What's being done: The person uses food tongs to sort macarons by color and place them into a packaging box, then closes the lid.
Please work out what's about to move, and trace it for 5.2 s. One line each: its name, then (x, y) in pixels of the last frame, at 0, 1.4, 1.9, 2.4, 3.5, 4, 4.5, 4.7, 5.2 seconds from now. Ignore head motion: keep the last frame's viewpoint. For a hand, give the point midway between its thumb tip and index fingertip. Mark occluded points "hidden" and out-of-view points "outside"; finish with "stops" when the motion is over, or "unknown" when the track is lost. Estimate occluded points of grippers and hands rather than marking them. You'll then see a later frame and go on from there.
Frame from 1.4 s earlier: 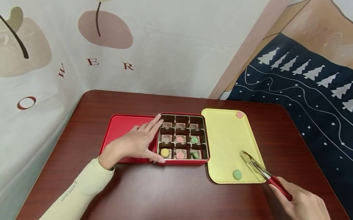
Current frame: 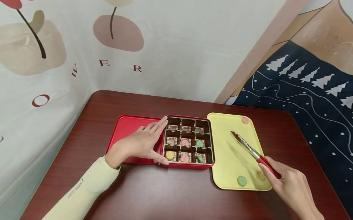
red-handled metal tongs: (256, 154) (207, 137) (198, 139) (194, 143) (200, 146) (229, 150) (263, 167) (272, 177) (283, 192)
yellow macaron: hidden (189, 124) (180, 129) (176, 133) (171, 141) stops
right hand: (259, 163) (209, 144) (199, 146) (197, 148) (202, 151) (233, 158) (266, 175) (274, 185) (284, 202)

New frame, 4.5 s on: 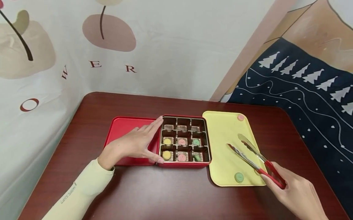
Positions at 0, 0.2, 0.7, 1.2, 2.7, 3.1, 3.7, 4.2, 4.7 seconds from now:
red-handled metal tongs: (259, 163) (268, 172) (279, 187) (279, 189) (276, 178) (275, 166) (250, 136) (214, 124) (193, 124)
yellow macaron: (258, 171) (258, 171) (258, 171) (259, 170) hidden hidden hidden (196, 112) (186, 118)
right hand: (262, 171) (270, 180) (280, 196) (282, 198) (279, 186) (277, 174) (252, 143) (216, 130) (193, 130)

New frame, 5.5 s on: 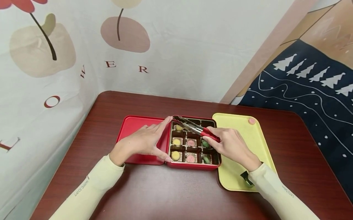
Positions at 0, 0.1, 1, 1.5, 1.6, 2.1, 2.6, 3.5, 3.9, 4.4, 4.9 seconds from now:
red-handled metal tongs: (200, 130) (200, 130) (232, 123) (254, 124) (257, 126) (266, 130) (268, 133) (267, 137) stops
right hand: (200, 134) (200, 134) (235, 131) (255, 131) (258, 132) (267, 137) (269, 140) (267, 143) stops

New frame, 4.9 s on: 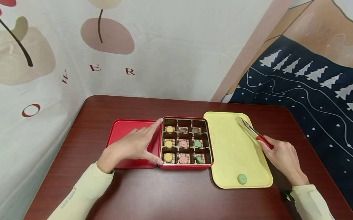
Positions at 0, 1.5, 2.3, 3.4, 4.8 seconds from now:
red-handled metal tongs: (256, 134) (249, 125) (225, 120) (203, 129) (252, 150)
right hand: (257, 140) (250, 130) (224, 126) (204, 134) (253, 159)

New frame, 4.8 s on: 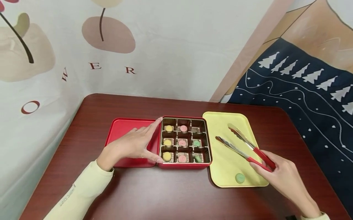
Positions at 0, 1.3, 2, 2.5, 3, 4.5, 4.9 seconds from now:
red-handled metal tongs: (249, 150) (274, 191) (275, 193) (274, 190) (267, 167) (228, 127) (222, 127)
green macaron: (240, 178) (240, 178) (243, 176) hidden hidden (211, 114) (205, 117)
right hand: (250, 159) (278, 200) (280, 201) (276, 197) (268, 176) (229, 135) (222, 135)

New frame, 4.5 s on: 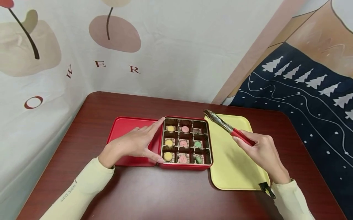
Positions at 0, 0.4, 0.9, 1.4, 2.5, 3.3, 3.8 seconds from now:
red-handled metal tongs: (229, 129) (223, 129) (218, 132) (218, 134) (232, 135) (273, 148) (272, 150)
green macaron: (213, 116) (207, 118) (200, 121) (199, 123) (198, 131) stops
right hand: (231, 137) (223, 137) (219, 140) (218, 141) (233, 144) (270, 158) (270, 160)

